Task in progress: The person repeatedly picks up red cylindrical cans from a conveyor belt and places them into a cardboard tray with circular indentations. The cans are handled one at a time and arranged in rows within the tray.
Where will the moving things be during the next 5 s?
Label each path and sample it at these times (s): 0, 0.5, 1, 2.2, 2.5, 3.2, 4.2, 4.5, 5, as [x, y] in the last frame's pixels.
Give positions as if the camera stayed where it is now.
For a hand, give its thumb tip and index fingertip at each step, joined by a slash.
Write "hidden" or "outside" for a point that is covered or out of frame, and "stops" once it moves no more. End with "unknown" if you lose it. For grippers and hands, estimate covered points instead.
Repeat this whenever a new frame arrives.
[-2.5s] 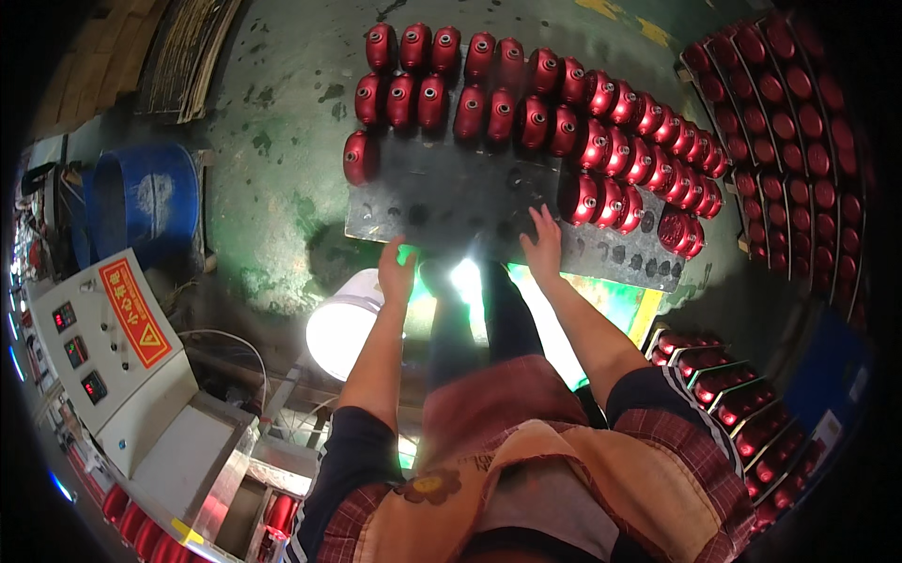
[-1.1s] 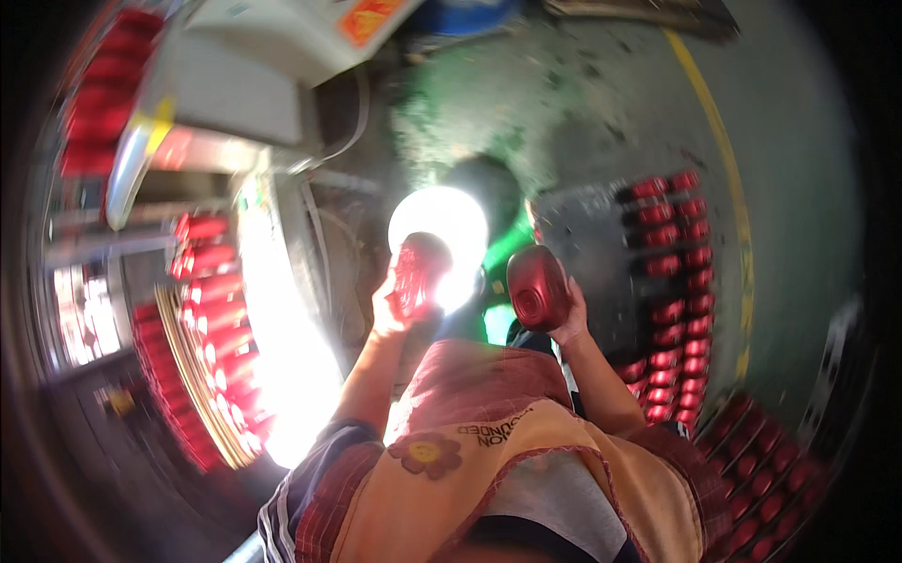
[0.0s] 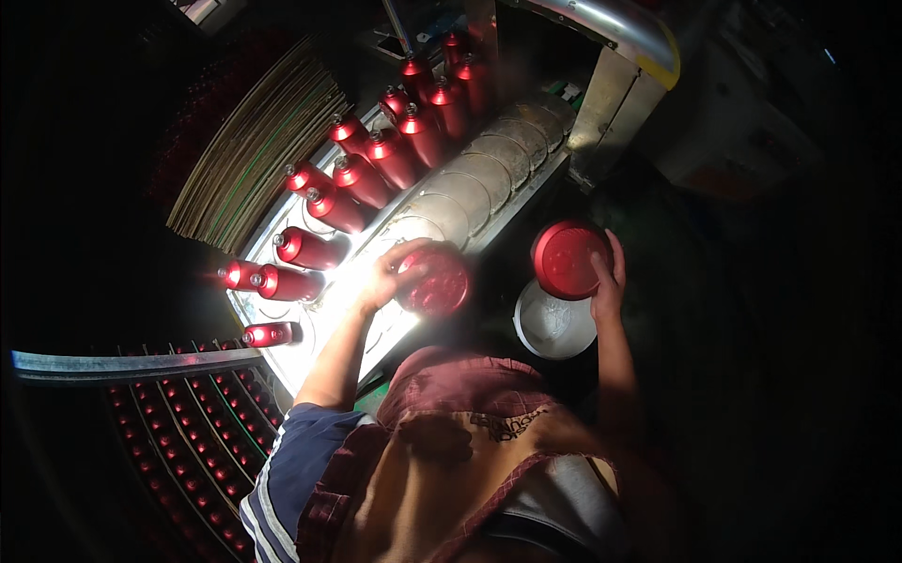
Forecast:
round flat red flask: [434, 279] [440, 207] [436, 178] hidden hidden hidden hidden hidden hidden
round flat red flask: [569, 259] [470, 163] [458, 138] hidden hidden hidden hidden hidden hidden
pair of red cylindrical bottles: hidden [293, 224] [262, 240] [255, 287] [210, 287] [301, 490] [219, 483] [206, 463] [167, 373]
pair of red cylindrical bottles: hidden hidden [372, 107] [280, 173] [203, 143] [327, 388] [154, 422] [153, 376] [149, 289]
left hand: [425, 270]/[424, 243] [436, 228]/[448, 215] [248, 224]/[245, 212] [238, 270]/[234, 265] [188, 280]/[182, 274] [270, 492]/[263, 487] [205, 495]/[201, 491] [192, 475]/[190, 470] [156, 382]/[158, 382]
right hand: [595, 256]/[604, 234] [473, 180]/[466, 153] [450, 103]/[446, 80] [296, 177]/[287, 176] [236, 130]/[226, 125] [360, 361]/[336, 340] [165, 403]/[160, 393] [158, 353]/[156, 344] [160, 288]/[160, 279]

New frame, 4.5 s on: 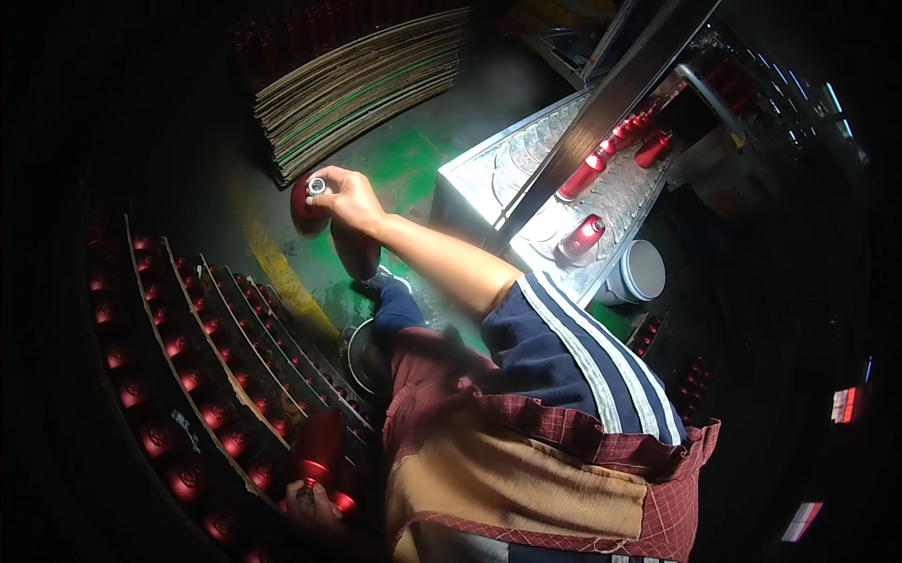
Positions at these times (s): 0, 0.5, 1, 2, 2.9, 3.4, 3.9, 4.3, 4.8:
pair of red cylindrical bottles: [320, 457] [239, 274] [219, 136] outside outside outside outside outside outside
pair of red cylindrical bottles: [330, 222] [291, 126] [321, 75] outside outside stops
left hand: [313, 486]/[301, 478] [211, 293]/[205, 299] [203, 140]/[202, 135] outside outside outside outside outside outside
right hand: [309, 203]/[310, 187] [284, 136]/[287, 126] [320, 79]/[326, 73] [506, 1]/outside outside outside outside outside outside

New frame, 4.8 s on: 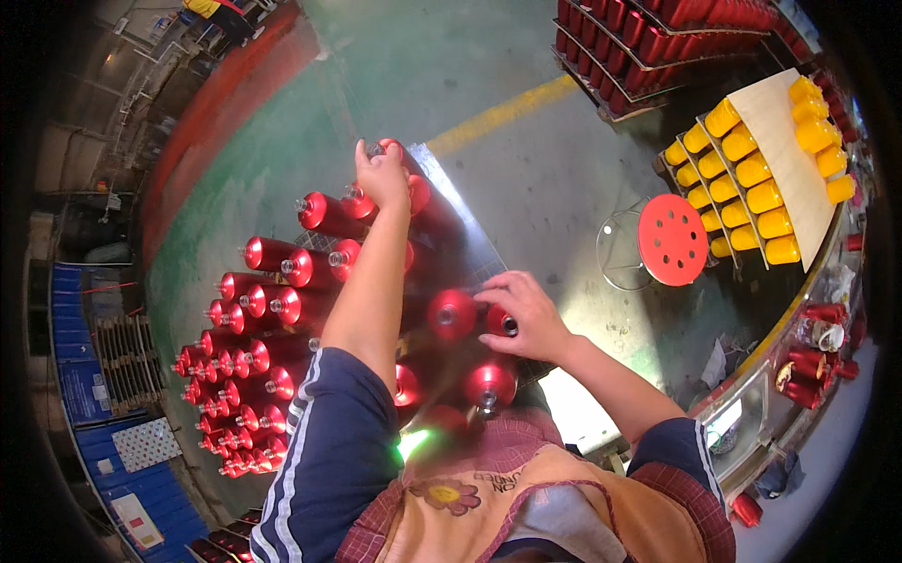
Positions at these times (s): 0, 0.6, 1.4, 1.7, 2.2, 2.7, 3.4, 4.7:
pair of red cylindrical bottles: [411, 191] [423, 211] hidden hidden hidden hidden hidden hidden
left hand: [393, 146]/[366, 140] [410, 148]/[404, 134] [559, 536]/[570, 531] outside outside outside outside outside
right hand: [488, 334]/[483, 299] [476, 328]/[482, 282] outside outside outside outside outside outside

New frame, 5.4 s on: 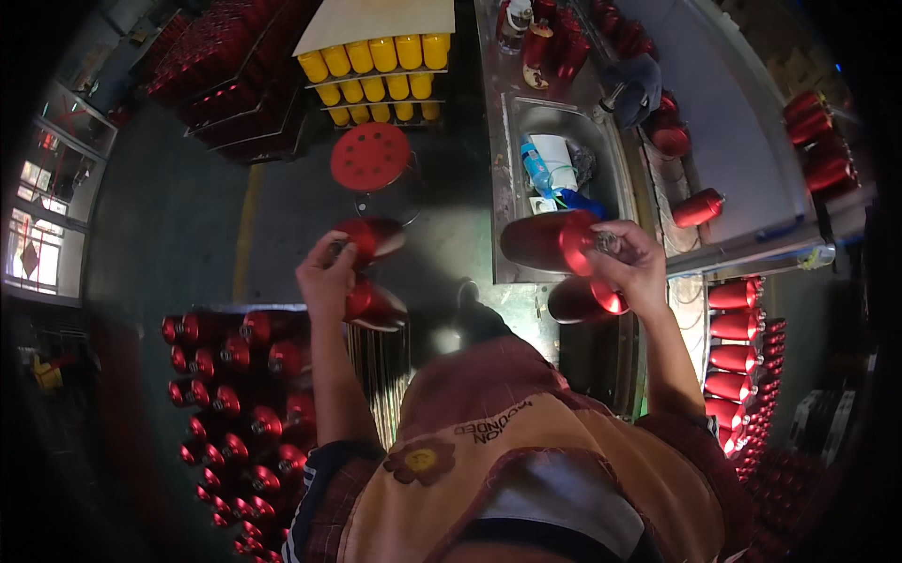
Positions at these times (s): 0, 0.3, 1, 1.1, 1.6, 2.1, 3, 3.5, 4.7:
pair of red cylindrical bottles: [369, 270] [337, 195] [361, 15] [360, 16] [354, 13] [347, 9] stops
pair of red cylindrical bottles: [567, 260] [524, 215] [478, 59] [459, 20] [412, 10] outside stops
red cylindrical bottle: hidden hidden hidden hidden hidden hidden [737, 396] [722, 439] [654, 518]
left hand: [351, 246]/[347, 237] [321, 161]/[319, 154] outside outside outside [323, 0]/outside [573, 160]/[579, 164] [631, 272]/[634, 275] [718, 244]/[708, 220]
right hand: [590, 258]/[594, 229] [537, 194]/[540, 173] [476, 21]/[483, 14] outside outside outside [657, 308]/[666, 301] [702, 437]/[710, 444] [675, 518]/[677, 516]

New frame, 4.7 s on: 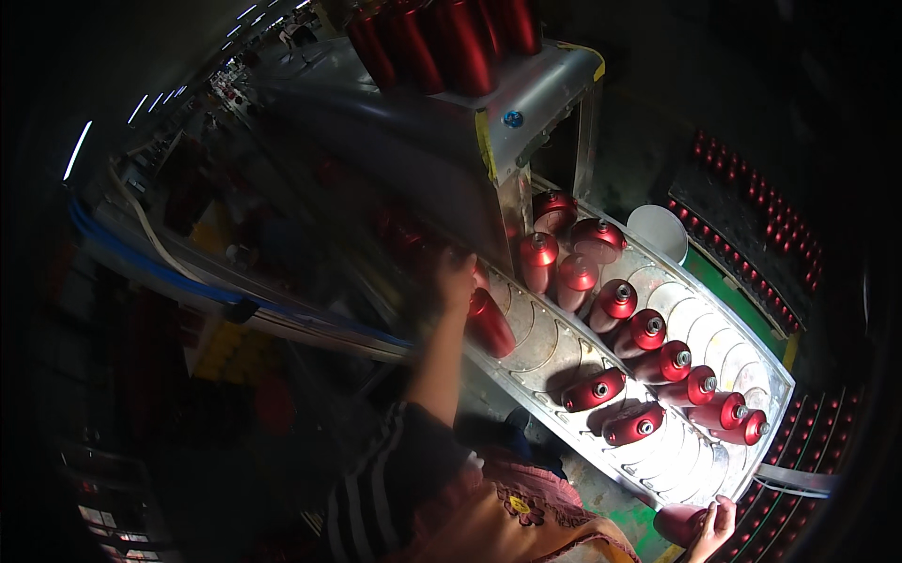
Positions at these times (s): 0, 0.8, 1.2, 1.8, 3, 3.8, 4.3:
pair of red cylindrical bottles: [476, 307] [413, 464] [316, 506] [251, 467] [202, 340] [201, 310] [201, 310]
red cylindrical bottle: [684, 524] [555, 519] [346, 503] [252, 433] [196, 278] [205, 290] [205, 290]
left hand: [474, 256]/[452, 245] [397, 468]/[394, 456] [293, 507]/[286, 499] [227, 459]/[223, 455] [183, 318]/[185, 318] [163, 340]/[165, 340] [173, 352]/[169, 351]
right hand: [718, 502]/[720, 496] [563, 515]/[562, 510] [347, 489]/[340, 486] [250, 416]/[245, 414] [173, 252]/[174, 248] [190, 269]/[190, 267] [193, 268]/[191, 261]

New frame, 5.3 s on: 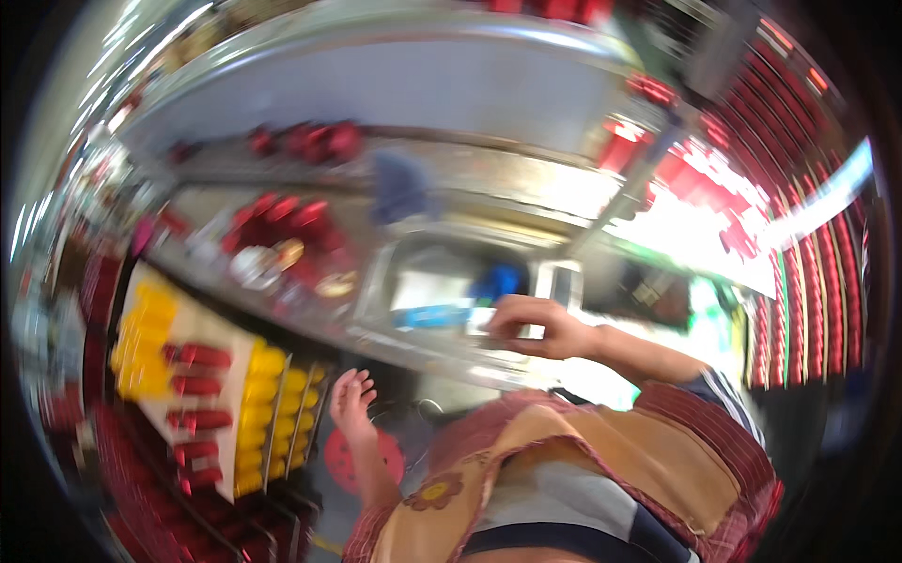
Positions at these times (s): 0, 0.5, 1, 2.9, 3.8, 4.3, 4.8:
round embossed red flask: hidden hidden hidden hidden [871, 264] [869, 250] [809, 240]
left hand: [352, 383]/[350, 372] [506, 332]/[510, 324] [626, 299]/[621, 293] unknown
right hand: [510, 344]/[490, 331] [634, 320]/[632, 300] [718, 299]/[719, 287] unknown

